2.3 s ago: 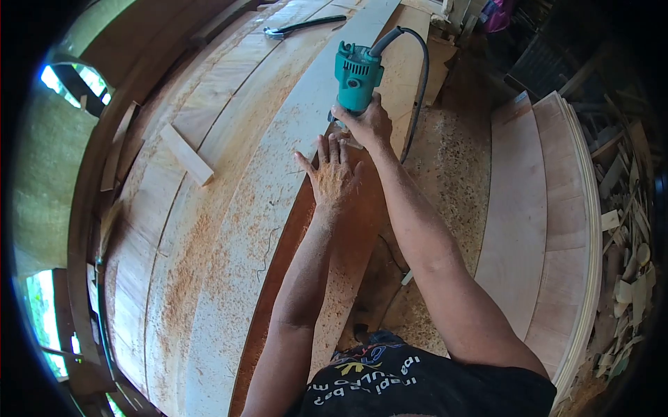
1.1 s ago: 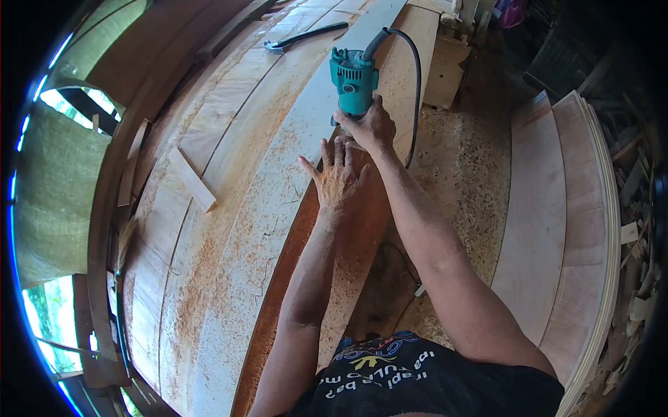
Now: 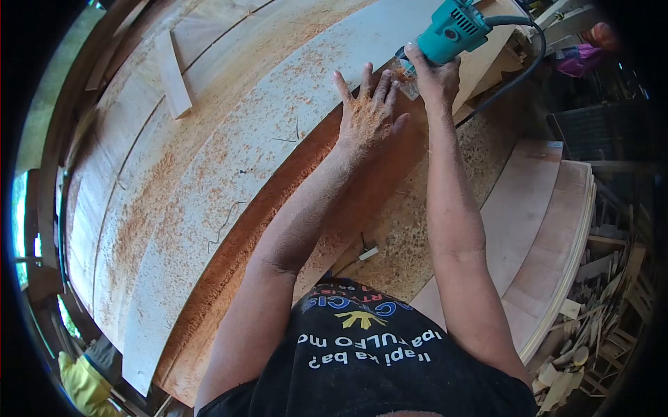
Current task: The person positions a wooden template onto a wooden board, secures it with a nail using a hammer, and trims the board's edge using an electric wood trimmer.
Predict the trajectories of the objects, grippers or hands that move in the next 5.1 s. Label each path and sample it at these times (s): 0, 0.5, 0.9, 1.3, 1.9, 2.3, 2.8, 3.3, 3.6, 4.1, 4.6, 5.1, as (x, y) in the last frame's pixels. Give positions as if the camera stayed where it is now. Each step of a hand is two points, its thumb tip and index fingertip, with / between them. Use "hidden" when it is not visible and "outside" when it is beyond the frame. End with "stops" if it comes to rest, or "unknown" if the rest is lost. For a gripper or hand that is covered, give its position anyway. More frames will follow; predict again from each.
teal electric wood trimmer: (447, 38) (449, 36) (452, 34) (457, 31) (461, 29) (462, 27) (463, 24) (468, 20) (468, 20) (472, 17) (474, 16) (478, 14)
left hand: (405, 115)/(393, 81) (411, 109)/(399, 77) (415, 106)/(404, 72) (419, 101)/(408, 69) (424, 93)/(412, 63) (429, 91)/(418, 59) unknown
right hand: (406, 49)/(440, 50) (413, 44)/(444, 48) (417, 41)/(447, 46) (422, 37)/(450, 42) (426, 34)/(454, 39) (430, 32)/(459, 38) (435, 29)/(463, 36) (441, 25)/(465, 33) (442, 23)/(466, 32) (445, 22)/(469, 30) (448, 19)/(471, 28) (452, 17)/(473, 26)

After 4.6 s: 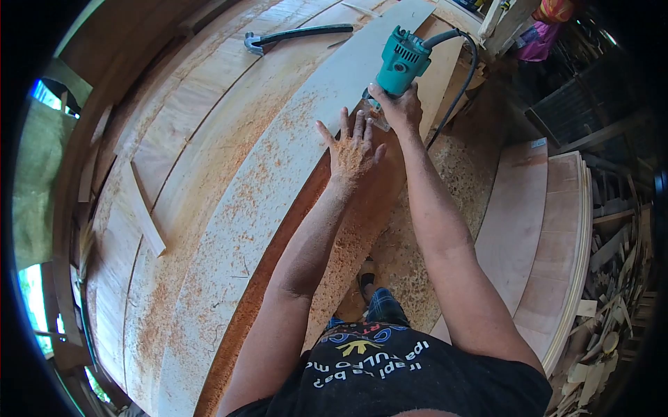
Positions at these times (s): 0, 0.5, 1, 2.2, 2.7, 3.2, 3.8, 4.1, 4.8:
teal electric wood trimmer: (399, 68) (404, 62) (407, 58) (415, 48) (417, 44) (415, 45) (420, 44) (420, 42) (421, 39)
right hand: (368, 89)/(401, 82) (374, 82)/(404, 78) (378, 77)/(407, 71) (391, 62)/(415, 60) (393, 57)/(417, 57) (391, 58)/(417, 58) (397, 56)/(419, 54) (397, 52)/(421, 52) (400, 49)/(422, 50)

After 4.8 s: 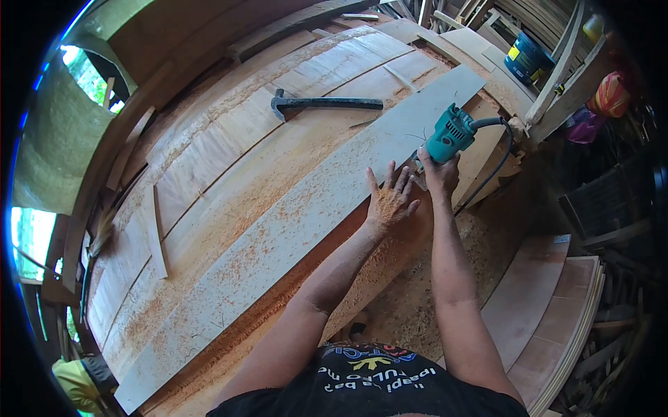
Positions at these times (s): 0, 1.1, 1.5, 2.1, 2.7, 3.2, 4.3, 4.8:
teal electric wood trimmer: (447, 139) (453, 132) (455, 128) (458, 124) (463, 118) (466, 114) (472, 108) (477, 107)
left hand: (417, 203)/(411, 176) (426, 194)/(419, 168) (427, 189)/(422, 164) (433, 183)/(427, 159) (437, 178)/(432, 153) (441, 172)/(437, 149) (449, 163)/(443, 141) (451, 161)/(444, 140)
right hand: (419, 150)/(447, 150) (428, 143)/(452, 144) (430, 140)/(457, 139) (435, 135)/(461, 134) (440, 129)/(462, 132) (444, 126)/(466, 128) (450, 119)/(469, 123) (453, 117)/(472, 118)

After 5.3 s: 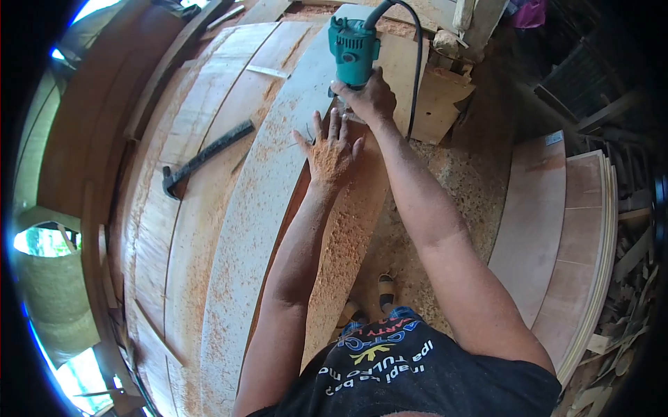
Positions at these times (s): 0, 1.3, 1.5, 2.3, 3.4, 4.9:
teal electric wood trimmer: (353, 57) (366, 39) (368, 35) (374, 27) (382, 14) (388, 4)
left hand: (360, 141)/(342, 115) (369, 116)/(352, 93) unknown
right hand: (332, 88)/(366, 71) (344, 66)/(374, 58) (346, 62)/(375, 54) (351, 53)/(380, 44) (359, 37)/(383, 31) (367, 26)/(388, 19)

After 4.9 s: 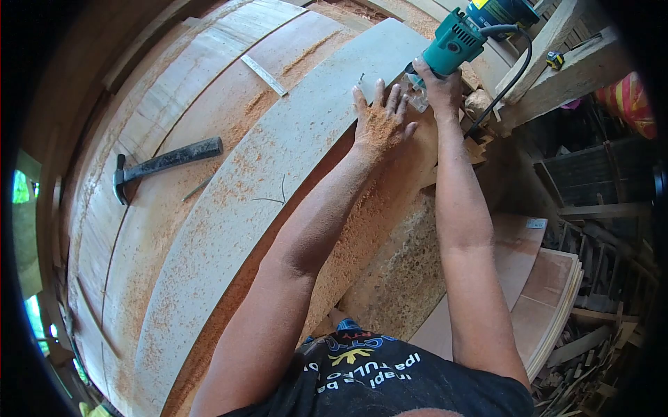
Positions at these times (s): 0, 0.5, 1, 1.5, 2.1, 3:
teal electric wood trimmer: (451, 48) (454, 44) (456, 41) (457, 40) (459, 39) (477, 51)
left hand: (413, 123)/(403, 95) (417, 118)/(407, 90) (421, 112)/(408, 84) (423, 109)/(409, 80) unknown
right hand: (412, 64)/(440, 63) (417, 61)/(438, 59) (419, 57)/(442, 56) (421, 55)/(443, 55) (422, 54)/(448, 54) (443, 55)/(461, 55)

